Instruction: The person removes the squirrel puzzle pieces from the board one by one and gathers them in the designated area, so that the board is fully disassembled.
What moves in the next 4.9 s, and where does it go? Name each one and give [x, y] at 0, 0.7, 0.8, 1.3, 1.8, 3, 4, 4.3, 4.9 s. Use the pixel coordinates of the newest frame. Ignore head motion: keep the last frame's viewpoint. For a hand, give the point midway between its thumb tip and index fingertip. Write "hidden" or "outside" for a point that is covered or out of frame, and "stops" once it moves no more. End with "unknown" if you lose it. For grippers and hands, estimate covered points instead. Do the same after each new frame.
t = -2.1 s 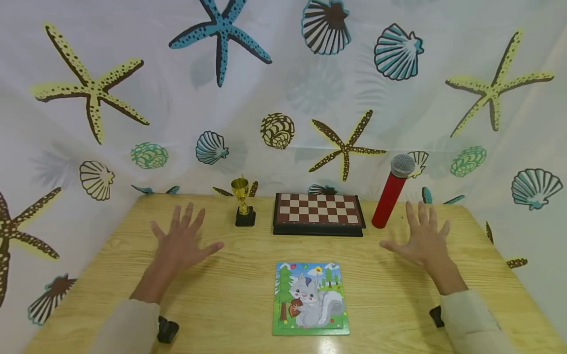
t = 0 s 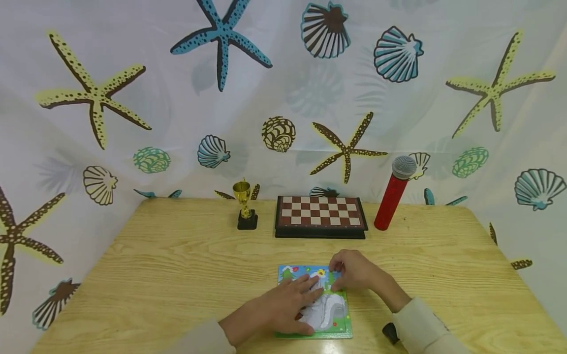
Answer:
puzzle piece with small trees and yellow flower: [331, 278] [331, 278] [331, 278] [332, 277] [357, 269] [406, 270] stops
right hand: [312, 269] [311, 269] [310, 268] [314, 258] [338, 250] [378, 251] [313, 254] [304, 261] [300, 261]

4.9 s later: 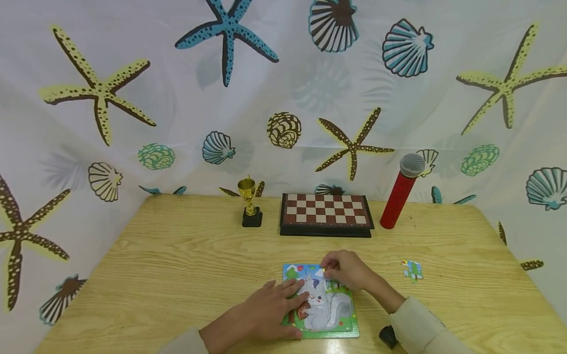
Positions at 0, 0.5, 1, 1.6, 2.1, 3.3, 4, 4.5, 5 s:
puzzle piece with sky and squirrel ear tip: [316, 273] [317, 273] [318, 273] [329, 267] [366, 260] [386, 264] stops
right hand: [305, 261] [305, 258] [306, 258] [316, 252] [350, 245] [359, 246] [310, 249] [290, 261] [288, 261]

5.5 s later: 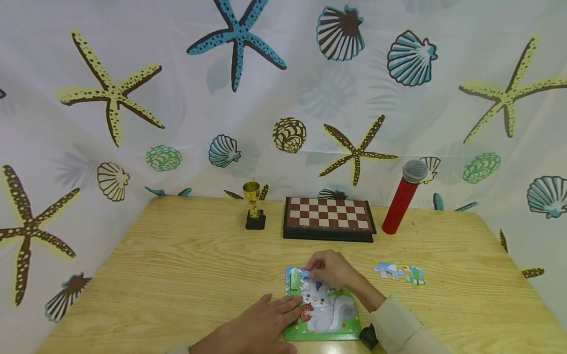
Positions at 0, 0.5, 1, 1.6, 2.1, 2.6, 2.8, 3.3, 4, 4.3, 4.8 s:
puzzle piece with pine treetop: [299, 278] [306, 278] [338, 268] [360, 267] [364, 267] stops
right hand: [292, 262] [298, 258] [325, 250] [346, 249] [348, 250] [336, 258] [331, 267] [326, 281] stops

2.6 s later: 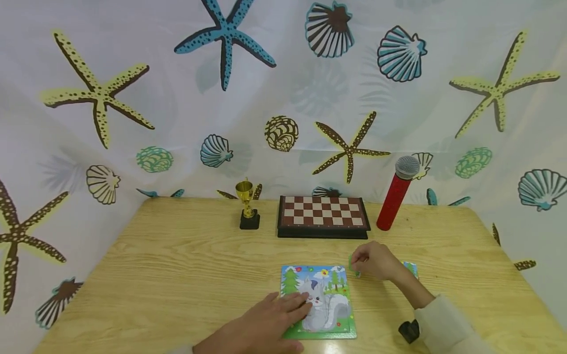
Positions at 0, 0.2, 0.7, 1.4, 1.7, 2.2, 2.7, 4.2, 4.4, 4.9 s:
puzzle piece with squirrel tail top: [337, 300] [337, 300] [337, 300] [337, 299] [337, 299] [337, 299] [359, 293] [413, 294] stops
left hand: [292, 310] [298, 311] [307, 322] [306, 324] unknown
right hand: [331, 256] [326, 265] [321, 279] [321, 277] [322, 277] [324, 278] [343, 271] [389, 271] [382, 269] [334, 264]

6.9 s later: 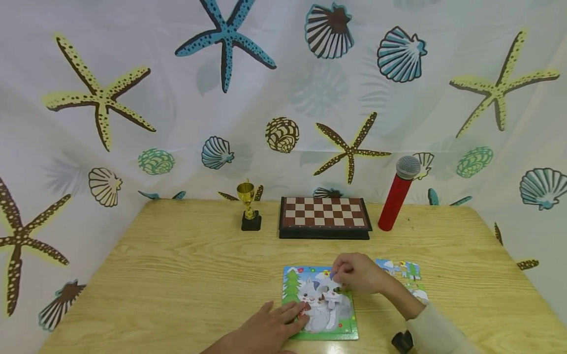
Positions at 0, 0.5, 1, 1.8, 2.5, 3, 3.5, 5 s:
puzzle piece with squirrel face: [331, 292] [365, 286] [386, 291] [392, 292] stops
puzzle piece with pine branches and squirrel cheek: [296, 298] [296, 298] [296, 298] [296, 298] [296, 298] [296, 298] [297, 299] [333, 288]
left hand: [291, 320] [290, 320] [291, 321] [290, 321] [290, 322] [282, 326] stops
right hand: [314, 266] [342, 260] [360, 265] [363, 264] [328, 267] [296, 280] [290, 281] [321, 269]

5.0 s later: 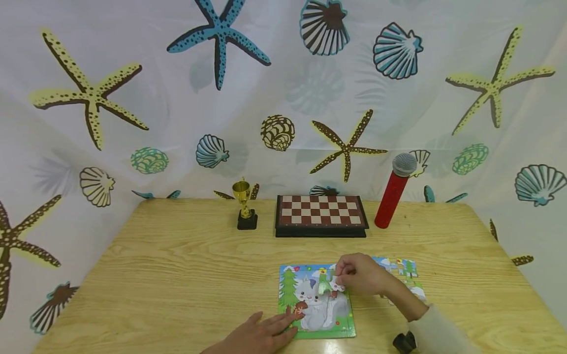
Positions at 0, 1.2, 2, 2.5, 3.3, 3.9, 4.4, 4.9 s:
puzzle piece with pine branches and squirrel cheek: [330, 287] [361, 289] hidden hidden hidden hidden [361, 290] [361, 290]
puzzle piece with tail base and grass: [338, 320] [338, 320] [338, 320] [338, 320] [337, 319] [348, 308] [379, 304] [409, 312]
left hand: [280, 329] [281, 330] [288, 333] stops
right hand: [317, 268] [343, 270] [322, 282] [316, 289] [315, 288] [327, 278] [353, 275] [378, 280]

